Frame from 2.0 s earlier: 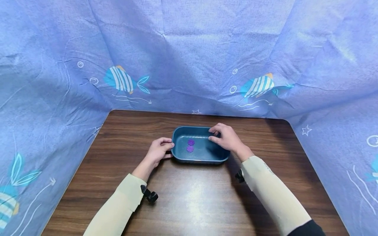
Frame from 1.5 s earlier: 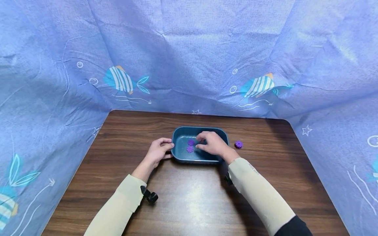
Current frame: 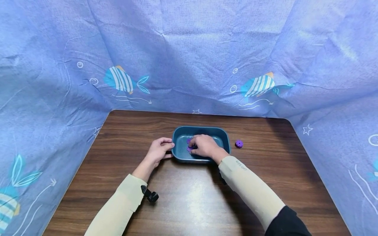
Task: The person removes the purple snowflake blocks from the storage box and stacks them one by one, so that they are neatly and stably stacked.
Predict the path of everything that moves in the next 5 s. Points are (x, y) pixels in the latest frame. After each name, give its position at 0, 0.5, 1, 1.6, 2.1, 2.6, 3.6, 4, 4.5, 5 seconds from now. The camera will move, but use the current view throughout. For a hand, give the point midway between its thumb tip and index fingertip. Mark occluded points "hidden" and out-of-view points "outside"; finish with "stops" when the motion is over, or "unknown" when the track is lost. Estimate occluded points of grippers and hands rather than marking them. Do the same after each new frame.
purple snowflake block: (190, 150) (189, 149) (189, 149) (192, 147) (197, 143) (206, 140) (226, 137) (235, 138) (240, 141) (240, 142)
right hand: (188, 151) (188, 151) (188, 149) (190, 148) (196, 144) (206, 141) (227, 137) (236, 138) (242, 141) (243, 143)

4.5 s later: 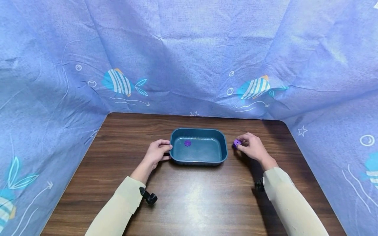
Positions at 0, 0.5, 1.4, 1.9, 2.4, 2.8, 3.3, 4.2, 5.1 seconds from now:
right hand: (238, 143) (240, 144) (238, 145) (238, 145) (239, 144) (231, 138) (211, 135) (188, 143) (186, 144)

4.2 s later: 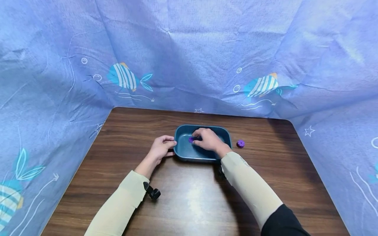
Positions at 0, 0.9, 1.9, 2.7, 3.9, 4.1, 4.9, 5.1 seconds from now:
purple snowflake block: (191, 140) (191, 139) (193, 140) (201, 136) (227, 134) (231, 135) (242, 139) (243, 141)
right hand: (192, 140) (190, 141) (191, 141) (200, 137) (227, 134) (231, 135) (243, 140) (243, 141)

